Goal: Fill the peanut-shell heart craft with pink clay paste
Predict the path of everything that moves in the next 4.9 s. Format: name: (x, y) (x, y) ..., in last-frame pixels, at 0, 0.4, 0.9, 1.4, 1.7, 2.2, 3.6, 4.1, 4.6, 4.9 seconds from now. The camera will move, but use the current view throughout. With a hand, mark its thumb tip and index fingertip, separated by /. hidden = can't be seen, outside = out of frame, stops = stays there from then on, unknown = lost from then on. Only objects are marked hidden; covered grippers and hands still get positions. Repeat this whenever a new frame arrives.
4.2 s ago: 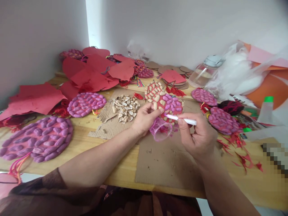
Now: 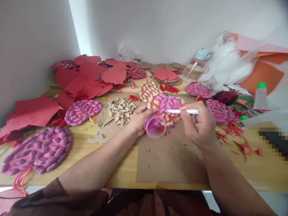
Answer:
small clear cup of pink paste: (156, 127) (155, 127) (153, 126) (150, 126) stops
right hand: (182, 112)/(180, 111) (178, 115)/(177, 116) (178, 116)/(176, 119) (179, 116)/(176, 119) (180, 115)/(177, 116) (183, 112)/(181, 109) stops

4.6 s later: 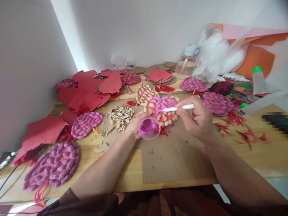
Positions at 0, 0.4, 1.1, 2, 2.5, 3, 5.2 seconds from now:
left hand: (154, 111)/(149, 113) (155, 110)/(150, 112) (154, 110)/(150, 112) (155, 110)/(153, 109) stops

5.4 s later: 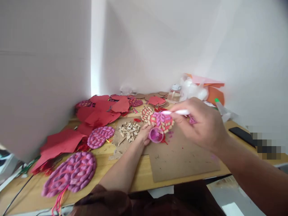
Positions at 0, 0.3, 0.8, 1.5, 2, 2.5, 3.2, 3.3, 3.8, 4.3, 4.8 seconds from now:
white paintbrush: (175, 112) (174, 120) (171, 122) (168, 124) (171, 123) stops
right hand: (172, 116)/(169, 117) (175, 117)/(175, 118) (171, 122)/(169, 122) (167, 125)/(163, 124) (170, 125)/(168, 124) (171, 123)/(170, 122) (171, 123)/(169, 123) (171, 123)/(169, 123) (172, 122)/(170, 122) stops

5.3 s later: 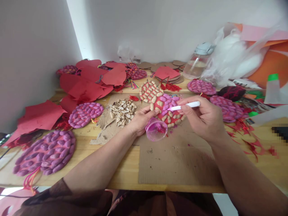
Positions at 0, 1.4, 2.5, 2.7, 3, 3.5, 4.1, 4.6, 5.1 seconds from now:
white paintbrush: (184, 106) (184, 110) (185, 110) (199, 110) (168, 124) (163, 124) (189, 112) (189, 103) (192, 104)
small clear cup of pink paste: (156, 130) (156, 128) (158, 130) (157, 125) (156, 123) (156, 123) (158, 124) (159, 127) (158, 127)
partly pink peanut-shell craft on red backing: (168, 109) (168, 106) (169, 108) (165, 104) (161, 99) (163, 99) (161, 99) (166, 103) (167, 104)
left hand: (163, 110)/(160, 109) (162, 108)/(158, 107) (163, 110)/(161, 108) (160, 106)/(158, 104) (157, 104)/(154, 101) (158, 104)/(156, 104) (157, 104)/(155, 102) (161, 106)/(159, 105) (161, 106)/(159, 104)
right hand: (181, 107)/(179, 104) (180, 108)/(179, 109) (183, 108)/(182, 109) (196, 108)/(195, 109) (165, 126)/(165, 124) (159, 126)/(157, 124) (193, 107)/(187, 108) (193, 100)/(189, 101) (196, 99)/(191, 102)

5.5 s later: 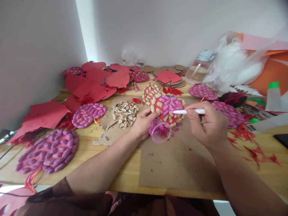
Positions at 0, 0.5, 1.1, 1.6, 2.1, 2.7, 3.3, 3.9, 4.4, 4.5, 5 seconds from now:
white paintbrush: (188, 112) (186, 112) (187, 113) (188, 111) (188, 111) (191, 110) (192, 109) (192, 111) (195, 109) (191, 110) (186, 113)
small clear cup of pink paste: (160, 131) (160, 132) (159, 130) (160, 132) (160, 134) (159, 132) (156, 130) (154, 128) stops
left hand: (164, 110)/(162, 109) (165, 112)/(163, 110) (163, 110)/(160, 109) (165, 112)/(162, 111) (167, 114)/(164, 112) (165, 112)/(162, 109) (163, 111)/(159, 108) (161, 109)/(157, 105) stops

